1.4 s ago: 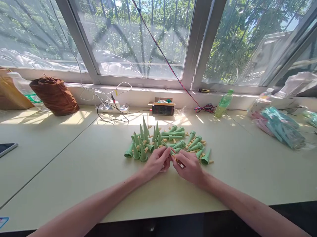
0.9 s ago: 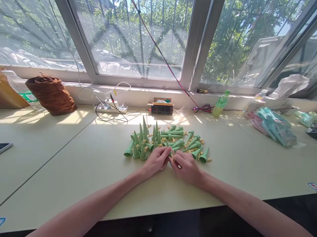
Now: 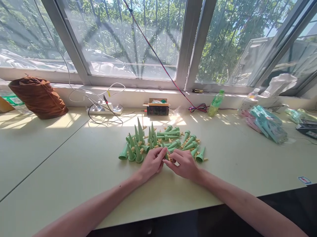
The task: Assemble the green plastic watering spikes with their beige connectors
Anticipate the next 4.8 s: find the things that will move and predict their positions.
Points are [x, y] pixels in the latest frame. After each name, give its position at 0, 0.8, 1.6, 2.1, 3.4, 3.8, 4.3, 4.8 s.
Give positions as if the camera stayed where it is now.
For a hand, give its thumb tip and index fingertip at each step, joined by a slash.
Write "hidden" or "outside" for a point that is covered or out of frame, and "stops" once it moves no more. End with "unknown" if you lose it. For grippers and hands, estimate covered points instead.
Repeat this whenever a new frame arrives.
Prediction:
left hand: [169, 148]/[163, 160] [171, 156]/[166, 157] [170, 159]/[169, 158] [169, 157]/[169, 158] [165, 146]/[166, 148] [164, 145]/[165, 148] [165, 149]/[167, 150] [167, 150]/[168, 151]
right hand: [167, 160]/[172, 164] [184, 142]/[184, 144] [186, 144]/[186, 144] [184, 141]/[185, 142] [178, 148]/[176, 149] [177, 150]/[175, 151] [174, 152]/[172, 152] [173, 152]/[172, 153]

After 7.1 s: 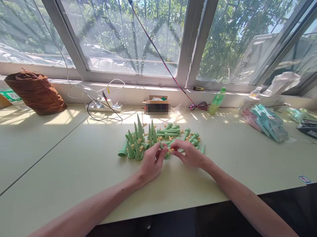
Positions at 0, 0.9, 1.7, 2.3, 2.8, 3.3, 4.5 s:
right hand: [172, 152]/[172, 152] [172, 152]/[172, 153] [171, 151]/[173, 154] [171, 152]/[173, 155] [171, 153]/[174, 152] [172, 151]/[178, 156] [171, 153]/[173, 153]

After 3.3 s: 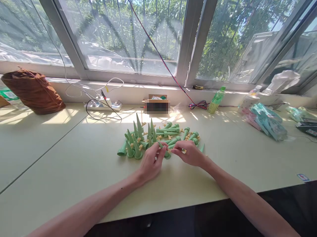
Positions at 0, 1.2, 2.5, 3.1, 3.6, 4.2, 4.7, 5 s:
left hand: [166, 148]/[167, 151] [166, 147]/[166, 151] [168, 152]/[168, 154] [168, 152]/[169, 154] [164, 144]/[167, 144] [164, 145]/[166, 146] [168, 153]/[166, 159] [168, 154]/[167, 154]
right hand: [172, 150]/[177, 155] [171, 152]/[172, 152] [171, 151]/[177, 156] [171, 151]/[176, 156] [170, 155]/[178, 155] [170, 156]/[177, 157] [167, 161]/[170, 158] [168, 158]/[173, 160]

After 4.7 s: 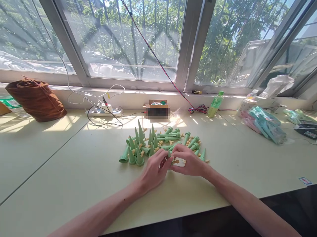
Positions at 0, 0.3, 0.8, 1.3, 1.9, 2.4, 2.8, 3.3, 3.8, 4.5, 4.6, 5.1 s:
green plastic watering spike: [168, 155] [169, 156] [186, 125] [183, 126] stops
green plastic watering spike: [186, 138] [186, 138] [186, 138] [186, 138] [186, 138] [186, 138] [186, 138] [186, 141] [187, 139] [173, 146] [172, 148] [168, 160]
left hand: [171, 158]/[168, 164] [171, 159]/[169, 160] [176, 168]/[177, 172] [176, 172]/[176, 177] [176, 172]/[177, 176] [176, 172]/[176, 177] [176, 171]/[176, 177] [175, 172]/[176, 178] [177, 171]/[176, 176] [169, 157]/[167, 160] [169, 157]/[168, 155] [172, 160]/[171, 146]
right hand: [169, 166]/[172, 164] [170, 164]/[175, 165] [186, 125]/[188, 127] [181, 128]/[184, 130] [185, 131]/[186, 128] [188, 134]/[189, 130] [188, 134]/[187, 133] [189, 135]/[189, 130] [192, 131]/[192, 126] [181, 138]/[179, 136] [180, 139]/[178, 138] [173, 152]/[169, 150]

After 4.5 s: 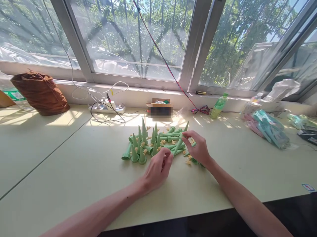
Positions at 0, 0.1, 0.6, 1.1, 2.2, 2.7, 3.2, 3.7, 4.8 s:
green plastic watering spike: [178, 145] [178, 147] [172, 159] [170, 158] [172, 160] [172, 161] [172, 160] [171, 157] [171, 156]
small beige connector: hidden hidden hidden hidden [187, 135] [187, 136] [190, 129] [181, 141] [179, 145]
left hand: [171, 156]/[169, 159] [171, 156]/[170, 154] [175, 159]/[174, 145] [173, 155]/[173, 146] [174, 158]/[174, 150] [174, 158]/[174, 150] [174, 158]/[174, 150] [173, 154]/[172, 144] [174, 150]/[171, 144]
right hand: [184, 138]/[182, 136] [184, 139]/[181, 138] [176, 152]/[172, 149] [187, 136]/[186, 136] [188, 137]/[185, 137] [187, 137]/[186, 138] [190, 130]/[191, 131] [183, 138]/[181, 143] [181, 141]/[180, 146]

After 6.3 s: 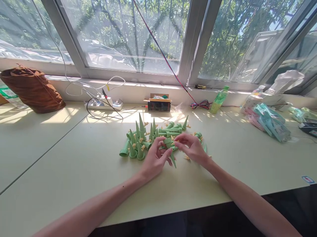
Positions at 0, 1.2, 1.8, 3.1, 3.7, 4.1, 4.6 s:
right hand: [175, 143]/[175, 143] [174, 144]/[174, 145] [174, 146]/[173, 141] [174, 146]/[172, 141] [174, 145]/[174, 149] [175, 143]/[181, 152] [173, 147]/[172, 144]

